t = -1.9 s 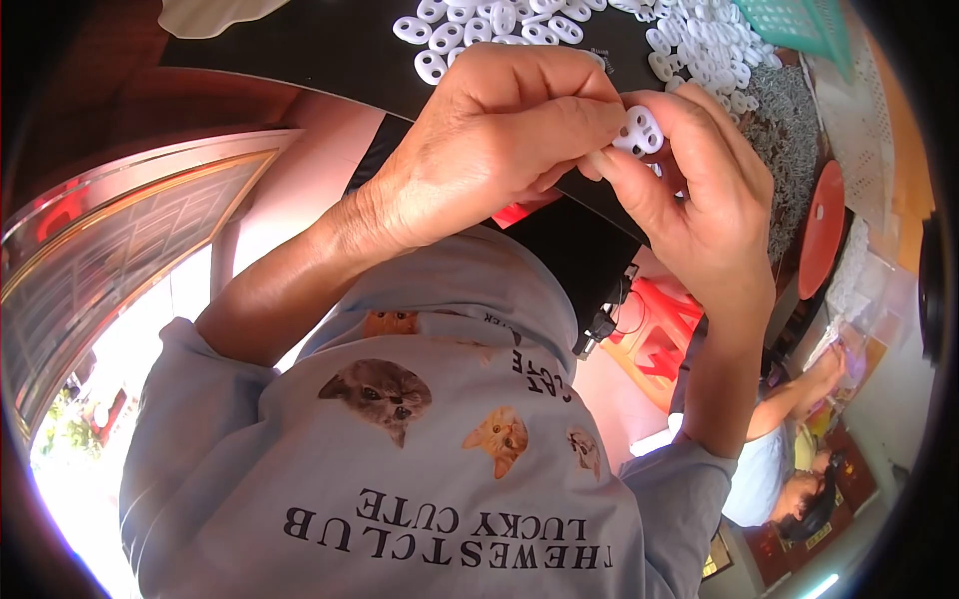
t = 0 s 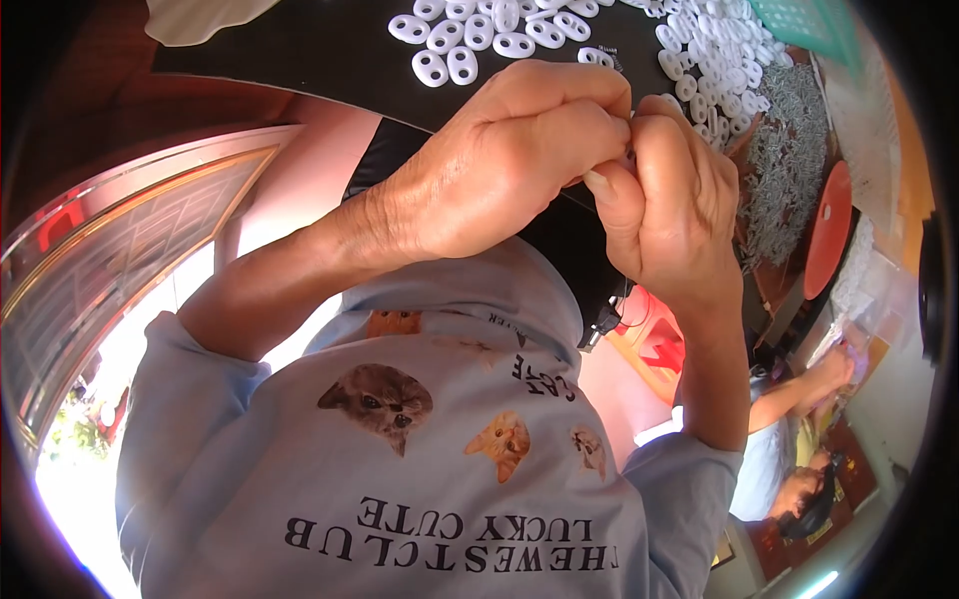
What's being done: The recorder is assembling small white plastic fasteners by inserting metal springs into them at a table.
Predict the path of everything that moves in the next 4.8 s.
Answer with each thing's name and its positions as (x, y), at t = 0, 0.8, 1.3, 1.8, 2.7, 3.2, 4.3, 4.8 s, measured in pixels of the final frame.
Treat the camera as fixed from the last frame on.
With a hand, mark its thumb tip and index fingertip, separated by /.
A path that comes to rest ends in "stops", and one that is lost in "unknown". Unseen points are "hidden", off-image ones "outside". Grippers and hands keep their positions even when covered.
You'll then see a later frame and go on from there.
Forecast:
white plastic two-hole fastener: (629, 153) (628, 176) (668, 206) (699, 261) hidden hidden hidden hidden
left hand: (610, 132)/(606, 165) (617, 144)/(600, 175) (659, 182)/(629, 210) (717, 236)/(691, 249) (728, 236)/(737, 230) (724, 234)/(747, 229) (719, 245)/(730, 236) (720, 240)/(732, 231)
right hand: (587, 155)/(624, 136) (572, 202)/(642, 149) (628, 216)/(665, 193) (716, 253)/(717, 247) (751, 241)/(756, 241) (744, 249)/(753, 249) (735, 262)/(753, 255) (740, 258)/(754, 256)

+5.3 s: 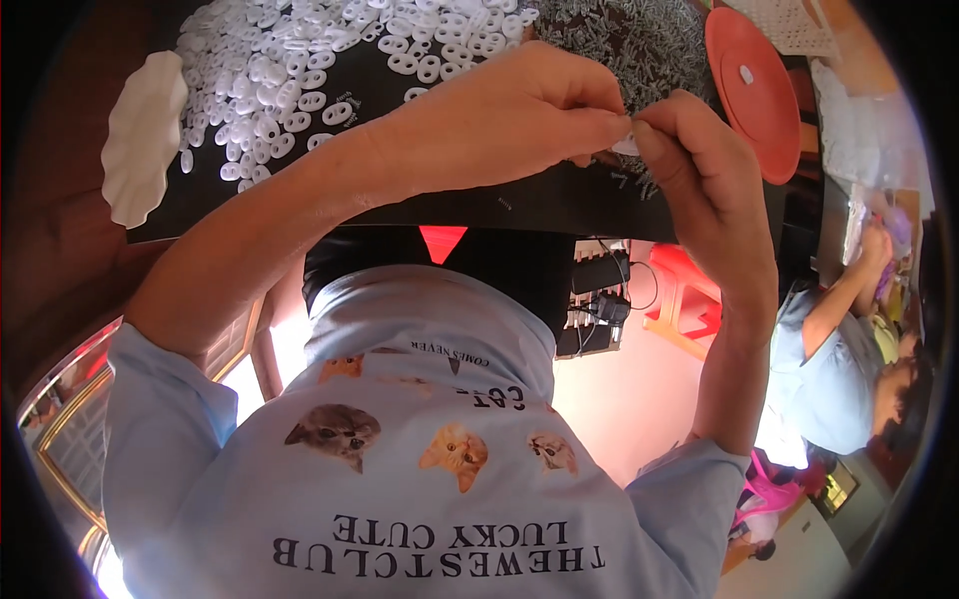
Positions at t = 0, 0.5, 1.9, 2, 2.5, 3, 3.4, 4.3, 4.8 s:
white plastic two-hole fastener: (626, 145) (646, 159) (754, 82) stops
white plastic fastener insert: hidden hidden hidden hidden hidden (401, 116) (400, 93) (457, 246) (454, 250)
left hand: (619, 135)/(605, 146) (637, 147)/(619, 179) (466, 270)/(419, 272) (455, 269)/(406, 273) (435, 290)/(397, 294) (444, 301)/(400, 308) (438, 291)/(401, 296) (439, 271)/(445, 259) (444, 268)/(466, 250)
right hand: (640, 141)/(649, 135) (631, 163)/(653, 143) (439, 72)/(437, 56) (449, 59)/(447, 47) (504, 162)/(484, 148) (431, 115)/(416, 108) (425, 103)/(424, 93) (466, 264)/(482, 256) (461, 256)/(473, 244)

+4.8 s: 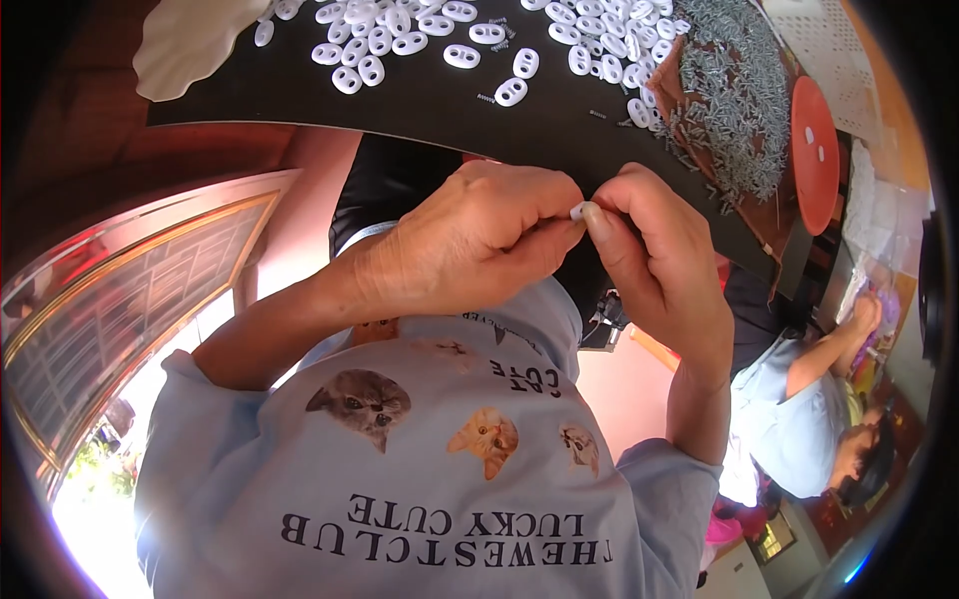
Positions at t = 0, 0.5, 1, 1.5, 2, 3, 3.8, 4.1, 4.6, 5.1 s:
white plastic fastener insert: (578, 211) (562, 194) (572, 154) (588, 150) (593, 156) hidden (578, 151) (575, 118) (582, 108) (567, 104)
small metal spring: (598, 114) (598, 116) (605, 134) (604, 140) (602, 146) (585, 149) (584, 144) (589, 107) (594, 89) (574, 77)
white oval fastener shell: hidden hidden hidden hidden hidden hidden hidden hidden (605, 34) (575, 37)
left hand: (561, 227)/(587, 215) (544, 197)/(532, 205) (550, 138)/(594, 153) (572, 134)/(596, 167) (588, 158)/(589, 186) unknown
right hand: (587, 219)/(603, 211) (621, 123)/(630, 112) (625, 145)/(639, 140) (630, 149)/(638, 142) (622, 137)/(623, 136) (609, 143)/(608, 141) (601, 125)/(618, 140) (598, 74)/(607, 53) (618, 42)/(619, 24) (585, 40)/(605, 28)

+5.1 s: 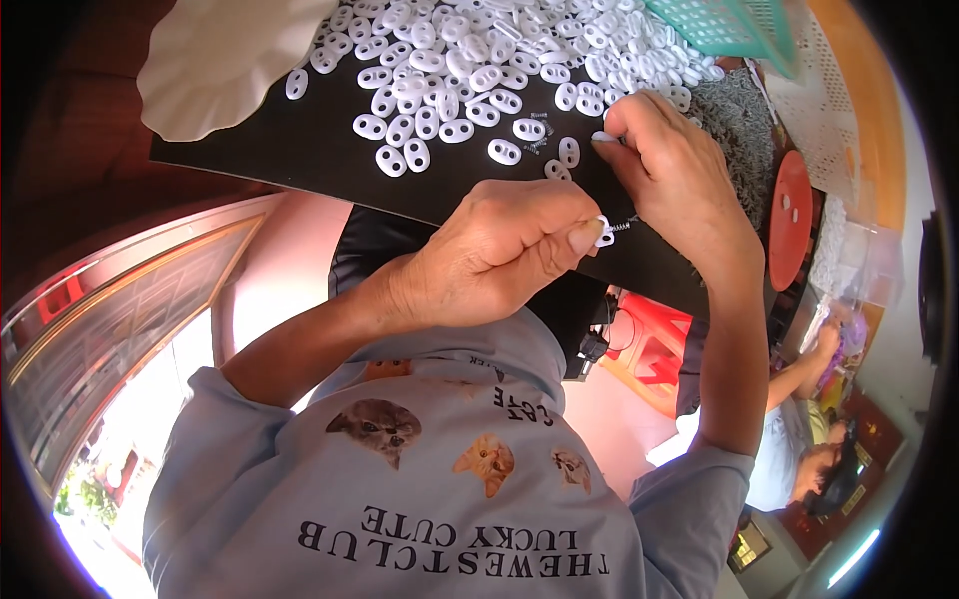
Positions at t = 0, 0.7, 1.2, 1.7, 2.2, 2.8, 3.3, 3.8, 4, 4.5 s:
white plastic fastener insert: (602, 232) (603, 224) (605, 230) (609, 218) (608, 239) (610, 249) (604, 254) (599, 260) (597, 262) (605, 260)
white oval fastener shell: (604, 138) (634, 208) (625, 219) (621, 206) (622, 233) (619, 240) (609, 263) stops
left hand: (596, 235)/(579, 249) (585, 216)/(586, 238) (589, 224)/(586, 243) (600, 213)/(594, 238) (594, 213)/(597, 238) (600, 220)/(599, 244) (584, 244)/(576, 252) (579, 239)/(575, 253) (585, 240)/(569, 262) (588, 243)/(579, 266)
right hand: (612, 142)/(632, 134) (640, 192)/(644, 206) (630, 203)/(638, 214) (616, 213)/(626, 188) (609, 240)/(622, 206) (577, 241)/(625, 204) (575, 259)/(609, 232) (566, 258)/(589, 227) (557, 279)/(604, 235) (565, 263)/(617, 263)

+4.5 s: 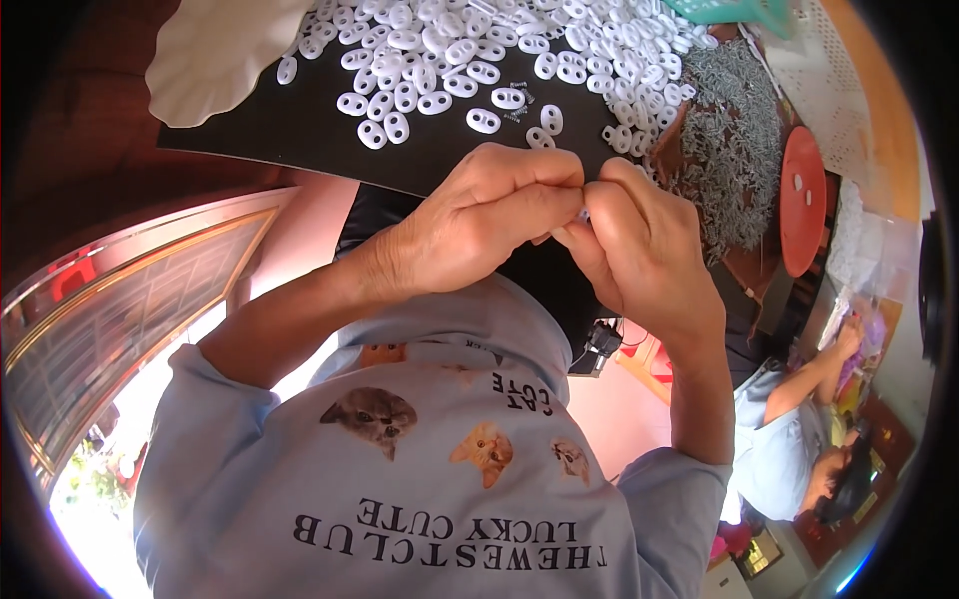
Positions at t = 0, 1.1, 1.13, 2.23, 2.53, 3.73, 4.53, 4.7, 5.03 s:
white plastic fastener insert: (583, 214) (799, 181) (801, 183) (805, 215) stops
white oval fastener shell: (584, 214) (799, 181) (801, 183) (805, 215) stops
white plastic fastener insert: hidden hidden hidden (605, 136) (609, 135) (606, 129) (582, 168) (580, 166) (596, 202)
white oval fastener shell: hidden hidden hidden hidden hidden (624, 132) (626, 155) (617, 137) (616, 142)
left hand: (567, 199)/(561, 227) (577, 212)/(543, 228) (574, 214)/(540, 229) (577, 239)/(535, 242) (578, 237)/(534, 243) (578, 241)/(540, 245) (568, 155)/(567, 171) (567, 153)/(565, 169) (579, 199)/(571, 207)
right hand: (550, 227)/(603, 224) (801, 192)/(795, 216) (787, 183)/(783, 204) (625, 148)/(628, 130) (622, 142)/(626, 125) (626, 142)/(634, 128) (613, 171)/(625, 160) (623, 147)/(638, 135) (595, 202)/(616, 202)

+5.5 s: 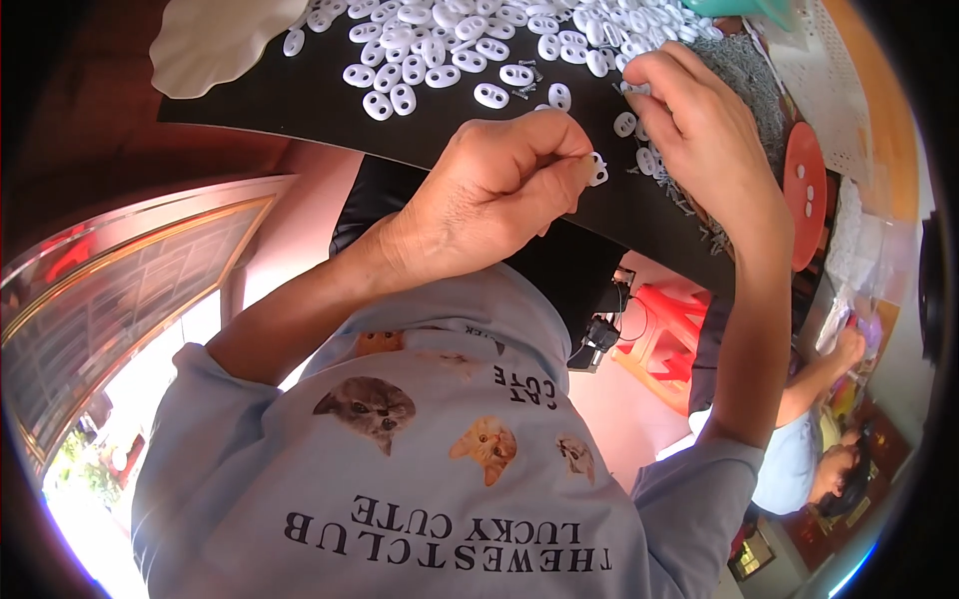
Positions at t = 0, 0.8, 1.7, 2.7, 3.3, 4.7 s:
white plastic fastener insert: (596, 169) (594, 159) (601, 166) (598, 171) (585, 169) (531, 140)
small metal spring: hidden (607, 153) (616, 159) (610, 166) (605, 163) (544, 130)
left hand: (584, 172)/(581, 178) (576, 145)/(588, 169) (582, 161)/(594, 173) (588, 163)/(591, 182) (564, 160)/(574, 171) (522, 131)/(538, 139)
right hand: (647, 98)/(649, 81) (630, 150)/(622, 131) (631, 141)/(622, 136) (615, 146)/(622, 160) (483, 489)/(485, 455) (118, 531)/(148, 536)

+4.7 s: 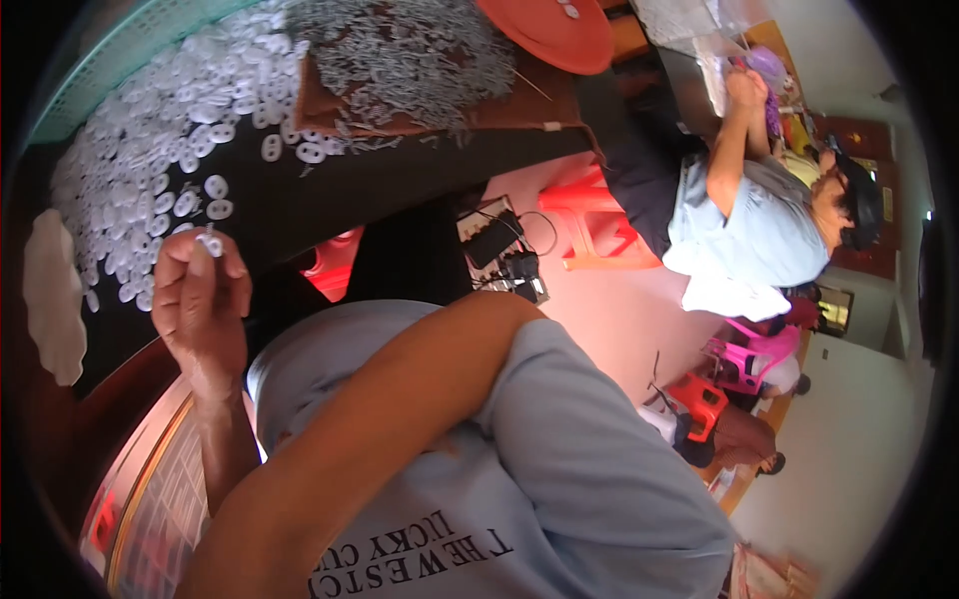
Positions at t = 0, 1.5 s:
white plastic fastener insert: (210, 244) (247, 240)
small metal spring: (211, 229) (251, 226)
white oval fastener shell: (271, 147) (228, 175)
left hand: (198, 247)/(214, 238) (236, 250)/(253, 252)

